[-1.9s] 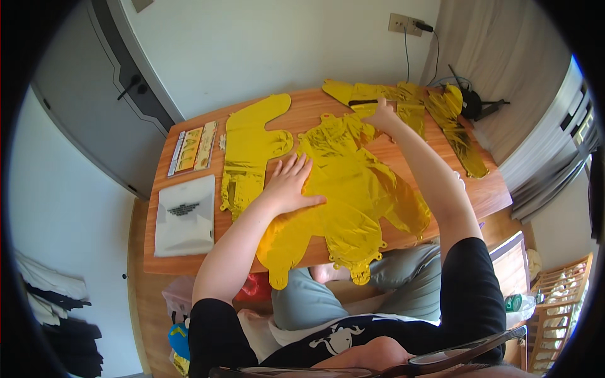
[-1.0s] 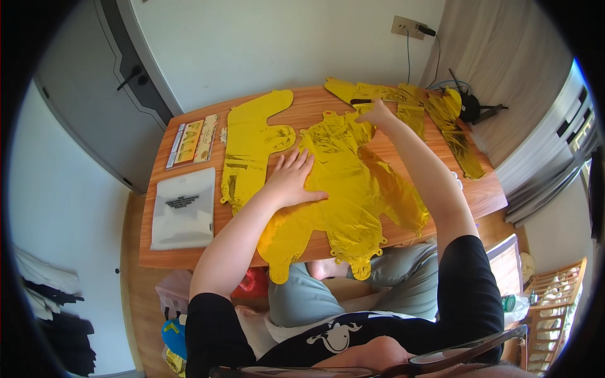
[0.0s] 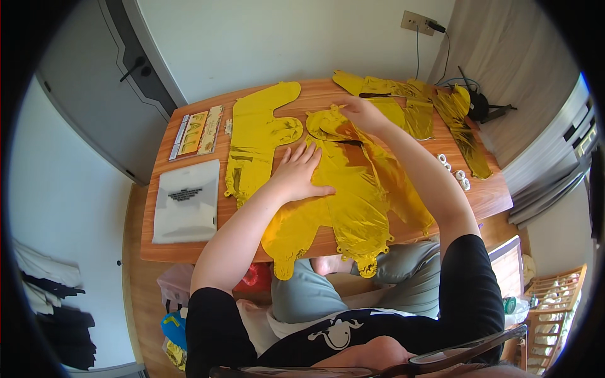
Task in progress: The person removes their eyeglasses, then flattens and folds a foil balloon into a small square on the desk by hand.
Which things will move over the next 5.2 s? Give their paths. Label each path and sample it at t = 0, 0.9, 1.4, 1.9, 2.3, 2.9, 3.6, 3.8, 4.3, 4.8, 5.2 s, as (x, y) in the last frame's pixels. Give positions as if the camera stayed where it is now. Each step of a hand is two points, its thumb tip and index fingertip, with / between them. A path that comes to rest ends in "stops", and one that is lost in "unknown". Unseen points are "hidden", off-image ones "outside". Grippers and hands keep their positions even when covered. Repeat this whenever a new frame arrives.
right hand: (341, 112)/(337, 101) (342, 124)/(341, 113) (336, 128)/(339, 106) (402, 160)/(409, 152) (429, 214)/(439, 194) (422, 203)/(433, 182) (334, 248)/(323, 231) (351, 237)/(339, 218) (360, 154)/(355, 143) (356, 167)/(355, 145) (352, 171)/(356, 144)

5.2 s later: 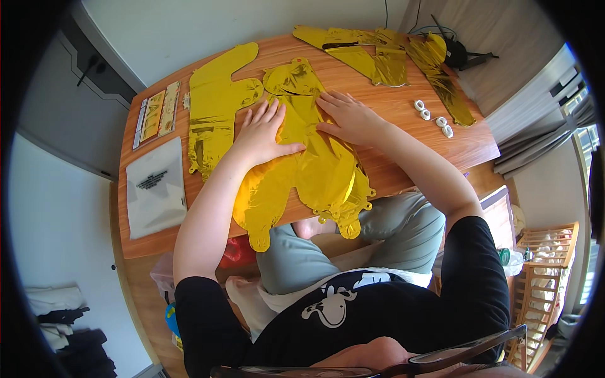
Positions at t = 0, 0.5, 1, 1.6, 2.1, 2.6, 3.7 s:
gold foil letter balloon: (312, 142) (312, 141) (314, 138) (307, 141) (305, 138) (300, 134) (301, 136)
right hand: (319, 125)/(320, 98) (338, 137)/(337, 120) (346, 147)/(342, 140) (323, 122)/(316, 107) (316, 136)/(317, 101) (313, 135)/(316, 98) (311, 136)/(315, 96)

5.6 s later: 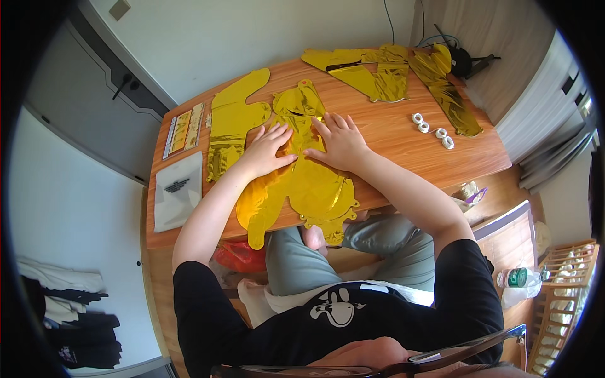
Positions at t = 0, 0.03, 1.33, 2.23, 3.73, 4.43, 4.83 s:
left hand: (294, 158)/(290, 129) (294, 158)/(291, 129) (320, 104)/(316, 97) (322, 94)/(327, 91) (301, 201)/(299, 183) (288, 191)/(307, 188) (297, 208)/(314, 203)

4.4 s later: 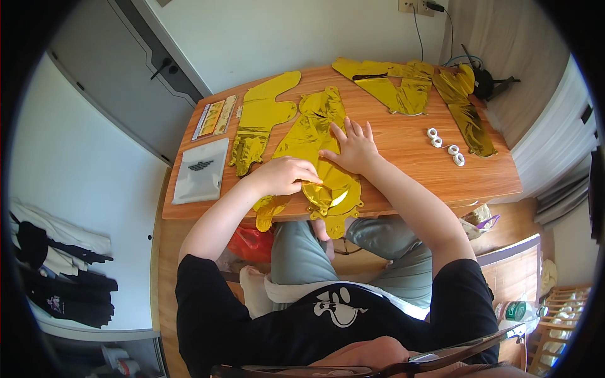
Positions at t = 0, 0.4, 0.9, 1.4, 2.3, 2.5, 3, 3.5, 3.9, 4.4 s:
gold foil letter balloon: (314, 156) (316, 156) (314, 154) (319, 154) (324, 158) (327, 160) stops
left hand: (301, 184)/(319, 184) (307, 200)/(323, 198) (327, 191)/(337, 183) (334, 191)/(329, 163) (312, 165)/(317, 164) (326, 174)/(331, 158) (327, 176)/(321, 162) (322, 179)/(325, 148) (321, 182)/(324, 142) (319, 205)/(325, 146)

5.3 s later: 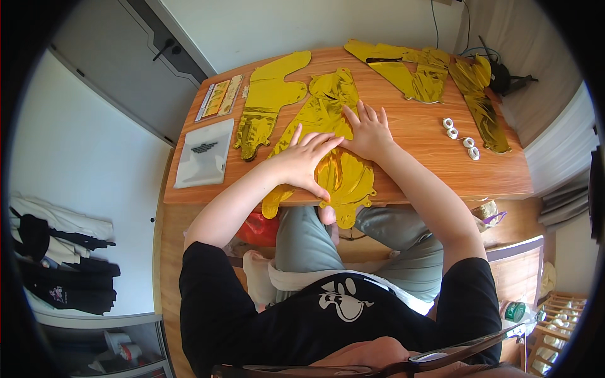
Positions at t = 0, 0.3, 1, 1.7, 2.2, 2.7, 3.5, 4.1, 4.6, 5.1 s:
gold foil letter balloon: (338, 151) (334, 149) (327, 144) (338, 145) (345, 142) (349, 143) (348, 140) (344, 140) stops
left hand: (324, 200)/(340, 136) (322, 192)/(329, 129) (267, 172)/(265, 165) (326, 135)/(333, 109) (333, 155)/(334, 115) (334, 158)/(334, 117) (337, 162)/(340, 121) (331, 158)/(340, 121) (331, 149)/(335, 116) (328, 137)/(332, 113)

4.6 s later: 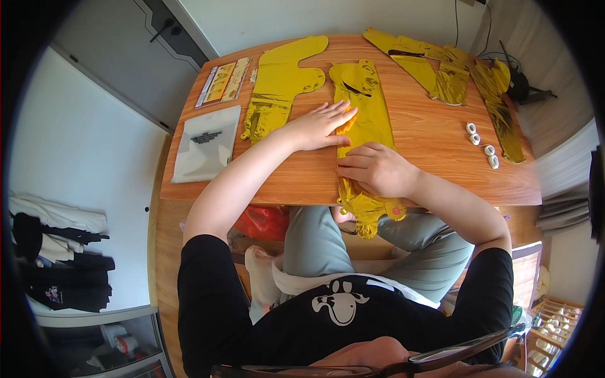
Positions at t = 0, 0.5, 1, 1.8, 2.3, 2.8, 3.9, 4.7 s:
left hand: (350, 145)/(354, 108) (346, 131)/(351, 105) (340, 117)/(339, 94) (338, 101)/(327, 75) (338, 107)/(334, 75) (358, 146)/(370, 118) (365, 163)/(373, 126) (366, 164)/(376, 124)

